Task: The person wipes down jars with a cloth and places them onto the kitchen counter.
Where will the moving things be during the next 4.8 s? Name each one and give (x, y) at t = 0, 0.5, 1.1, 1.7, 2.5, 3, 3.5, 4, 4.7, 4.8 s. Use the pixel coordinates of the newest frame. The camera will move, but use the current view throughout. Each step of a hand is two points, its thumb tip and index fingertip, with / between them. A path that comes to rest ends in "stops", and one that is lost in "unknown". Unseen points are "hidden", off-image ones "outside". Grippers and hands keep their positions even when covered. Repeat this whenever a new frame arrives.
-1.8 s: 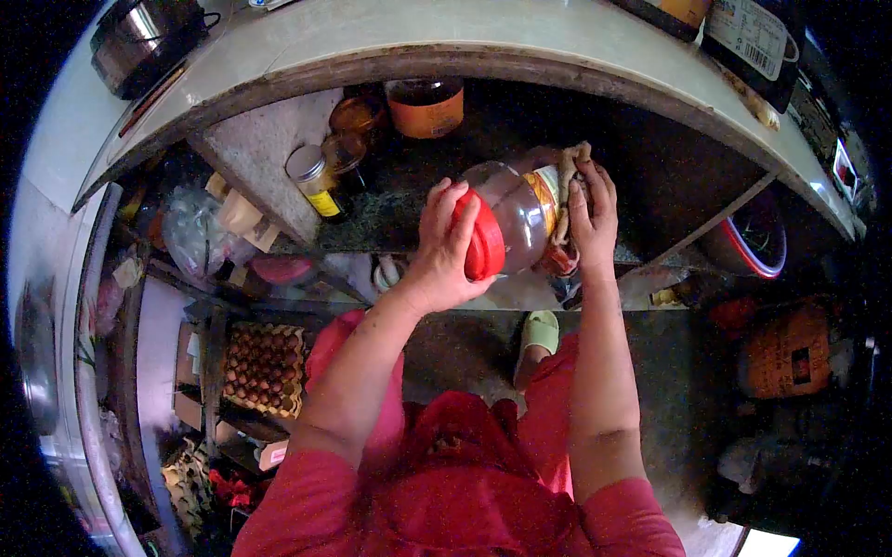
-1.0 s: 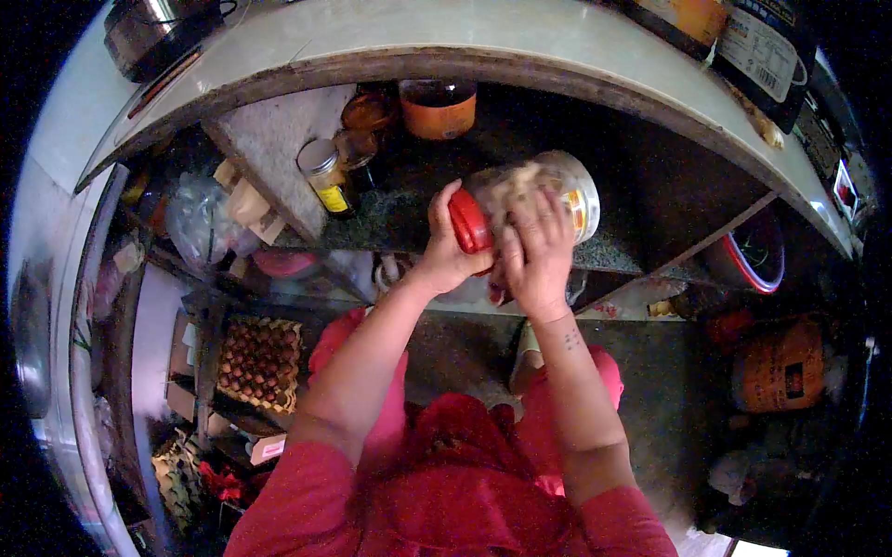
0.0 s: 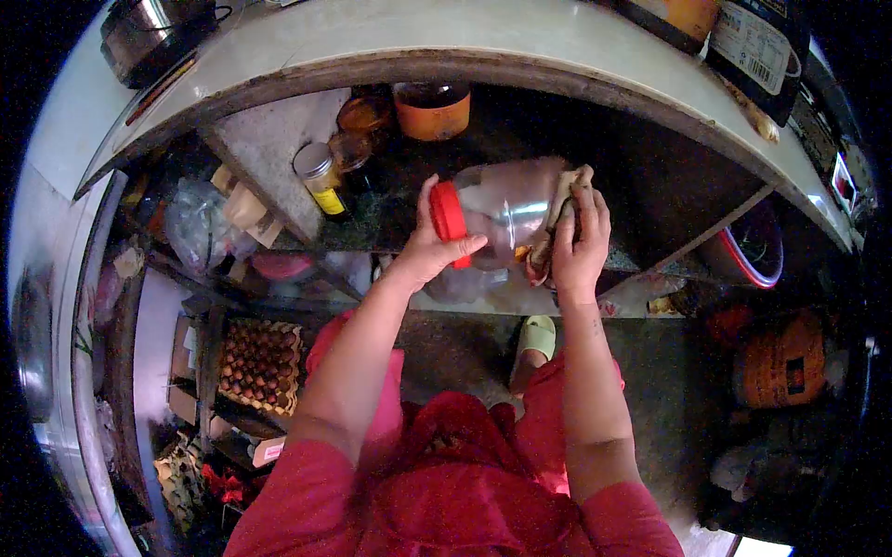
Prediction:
clear plastic jar with red lid: (506, 213) (516, 217) (528, 219) (514, 223) (510, 216) (511, 212) (507, 223) (501, 221) stops
stained beige and red cloth: (557, 223) (497, 216) (512, 216) (574, 218) (519, 210) (572, 260) (577, 250) (559, 273) stops
left hand: (483, 243)/(430, 177) (486, 268)/(441, 185) (495, 277)/(457, 194) (483, 245)/(439, 190) (468, 274)/(441, 188) (480, 262)/(432, 177) (463, 244)/(436, 180) (461, 238)/(426, 183) stops
right hand: (564, 210)/(576, 184) (488, 234)/(498, 199) (497, 235)/(508, 198) (578, 206)/(595, 183) (506, 221)/(514, 184) (586, 213)/(577, 203) (600, 205)/(595, 194) (588, 219)/(552, 226) (586, 218)/(557, 238) (589, 222)/(556, 242)

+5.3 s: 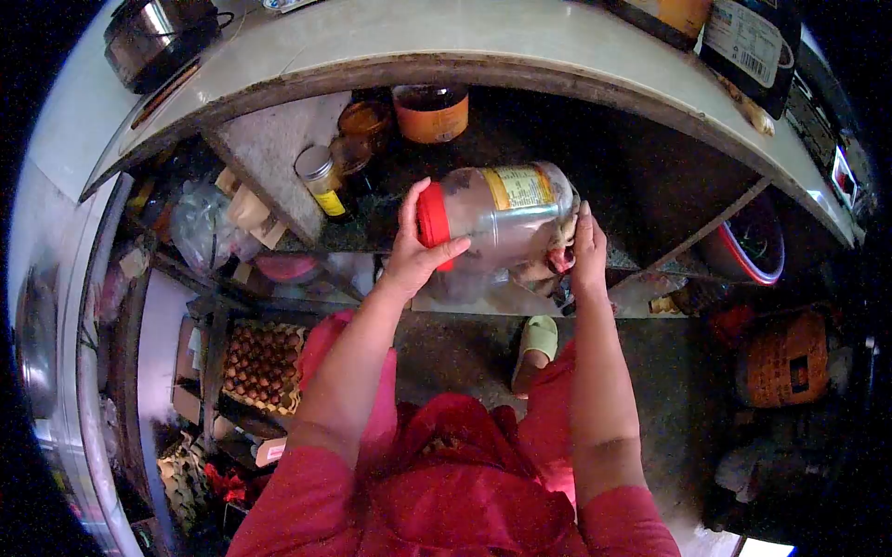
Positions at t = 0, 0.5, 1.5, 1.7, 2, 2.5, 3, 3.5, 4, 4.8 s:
stained beige and red cloth: (557, 246) (518, 201) (560, 224) (559, 218) (470, 214) (557, 217) (556, 220) (514, 206) (544, 209) (542, 217)
left hand: (466, 246)/(426, 180) (483, 259)/(423, 184) (454, 224)/(414, 192) (478, 249)/(426, 189) (481, 266)/(455, 193) (479, 279)/(460, 201) (476, 250)/(427, 185) (483, 269)/(441, 184) (478, 274)/(465, 198) (474, 278)/(474, 218)
right hand: (581, 207)/(564, 208) (486, 238)/(505, 199) (572, 204)/(585, 186) (563, 209)/(579, 182) (461, 264)/(456, 230) (569, 201)/(581, 173) (567, 207)/(584, 183) (497, 237)/(507, 200) (558, 195)/(561, 167) (549, 202)/(553, 170)

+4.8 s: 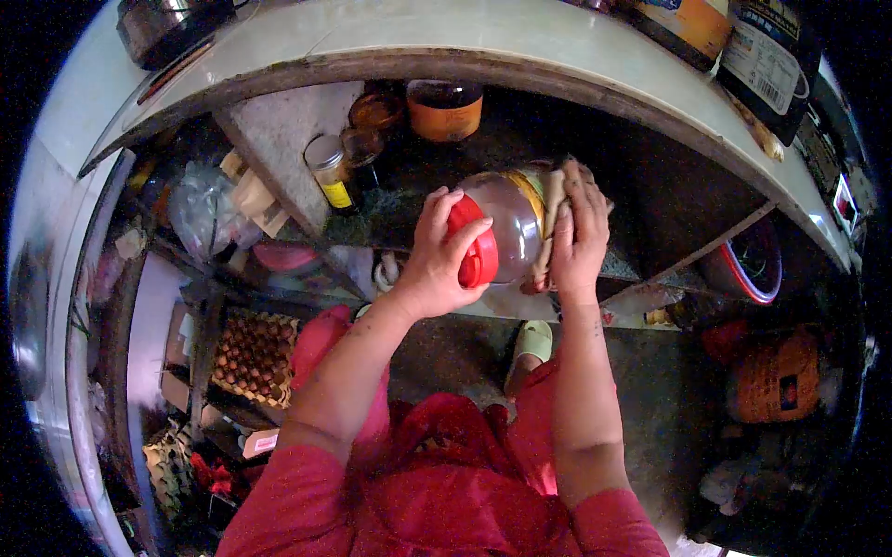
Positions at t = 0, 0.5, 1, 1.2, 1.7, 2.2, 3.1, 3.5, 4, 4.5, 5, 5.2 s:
clear plastic jar with red lid: (510, 227) (515, 224) (512, 221) (518, 222) (520, 236) (502, 221) (509, 219) (512, 232) (528, 218) (533, 203) (504, 190) (491, 183)
stained beige and red cloth: (553, 223) (571, 231) (532, 222) (516, 223) (570, 231) (563, 223) (511, 219) (557, 225) (558, 253) (595, 233) (587, 216) (551, 169)
left hand: (481, 279)/(489, 219) (483, 283)/(496, 230) (486, 279)/(515, 265) (490, 285)/(515, 283) (493, 297)/(532, 291) (496, 279)/(425, 189) (483, 282)/(459, 197) (484, 295)/(495, 230) (490, 270)/(523, 169) (551, 207)/(552, 106) (512, 202)/(450, 116) (504, 201)/(450, 129)
right hand: (561, 208)/(567, 177) (588, 208)/(597, 190) (540, 224)/(535, 198) (524, 244)/(510, 222) (581, 203)/(580, 182) (573, 204)/(582, 185) (501, 250)/(504, 212) (563, 207)/(564, 181) (572, 217)/(576, 215) (621, 224)/(626, 207) (605, 208)/(617, 183) (561, 164)/(580, 128)

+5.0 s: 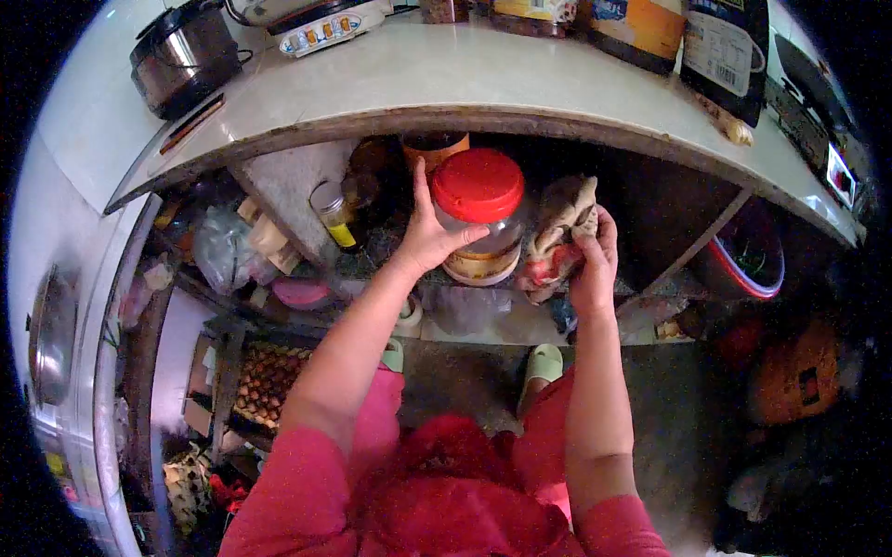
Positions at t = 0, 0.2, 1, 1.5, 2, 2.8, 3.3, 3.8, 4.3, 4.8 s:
clear plastic jar with red lid: (479, 220) (470, 216) (466, 215) (470, 213) (476, 216) (487, 219) (511, 226) (511, 239) stops
stained beige and red cloth: (560, 235) (516, 196) (494, 197) (496, 188) (507, 208) (543, 269) (560, 237) (559, 237) (545, 240) (562, 234)
left hand: (486, 230)/(428, 159) (483, 230)/(431, 170) (485, 228)/(440, 174) (489, 226)/(439, 171) (488, 226)/(444, 175) (490, 177)/(438, 124) (505, 155)/(506, 156) (516, 159)/(504, 177) (511, 154)/(511, 167) (497, 144)/(499, 147)
right hand: (575, 226)/(588, 201) (523, 190)/(540, 155) (471, 186)/(482, 170) (453, 177)/(458, 155) (505, 200)/(519, 167) (549, 239)/(561, 222) (560, 221)/(577, 198) (558, 245)/(567, 218) (543, 259)/(550, 231) (568, 209)/(563, 185)

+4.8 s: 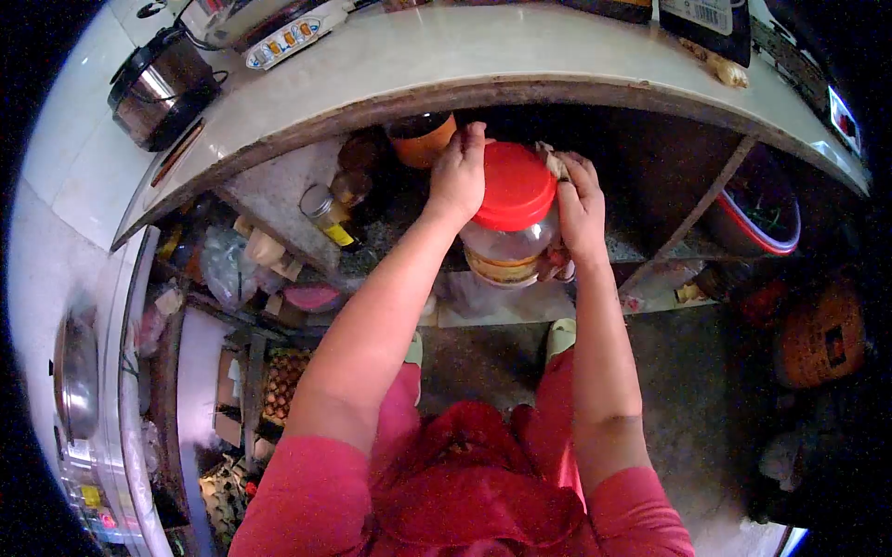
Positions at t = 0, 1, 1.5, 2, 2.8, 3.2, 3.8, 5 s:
clear plastic jar with red lid: (509, 217) (509, 210) (506, 212) (501, 206) (480, 216) (469, 204) (480, 198) (481, 203)
stained beige and red cloth: (557, 209) (548, 265) (569, 197) (515, 248) (503, 254) (499, 248) (504, 209) (487, 263)
left hand: (473, 123)/(480, 126) (497, 123)/(483, 130) (548, 180)/(530, 130) (537, 147)/(489, 120) (494, 132)/(469, 111) (495, 165)/(483, 129) (514, 144)/(475, 118) (510, 133)/(472, 115)
right hand: (560, 181)/(553, 156) (538, 285)/(516, 271) (565, 196)/(586, 177) (502, 255)/(548, 205) (490, 260)/(535, 210) (504, 233)/(533, 197) (476, 244)/(506, 201) (474, 293)/(451, 266)

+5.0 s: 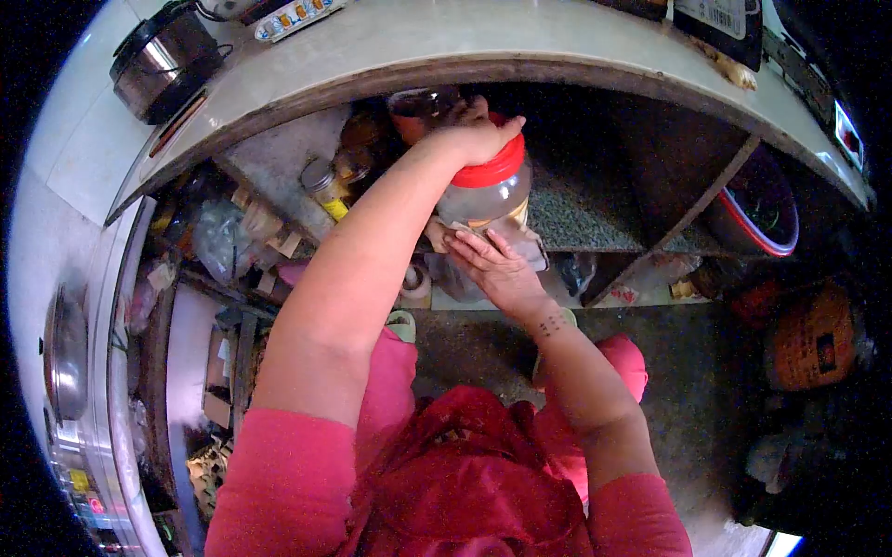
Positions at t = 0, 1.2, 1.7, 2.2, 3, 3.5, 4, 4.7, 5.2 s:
clear plastic jar with red lid: (485, 184) (483, 184) (485, 179) (486, 184) (497, 175) (495, 180) (497, 179) (506, 147) (503, 129)
stained beige and red cloth: (488, 244) (523, 178) (516, 226) (516, 213) (515, 211) (545, 184) (493, 261) (517, 246) (555, 243)
left hand: (519, 116)/(480, 97) (533, 137)/(464, 99) (527, 131)/(470, 99) (528, 150)/(496, 102) (540, 153)/(482, 100) (539, 152)/(487, 101) (539, 150)/(485, 100) (530, 109)/(498, 84) (519, 186)/(517, 158)
right hand: (474, 273)/(452, 246) (519, 225)/(526, 172) (490, 262)/(462, 237) (524, 248)/(505, 219) (472, 257)/(456, 219) (510, 210)/(540, 170) (494, 243)/(531, 210) (527, 231)/(525, 212) (566, 229)/(564, 208)

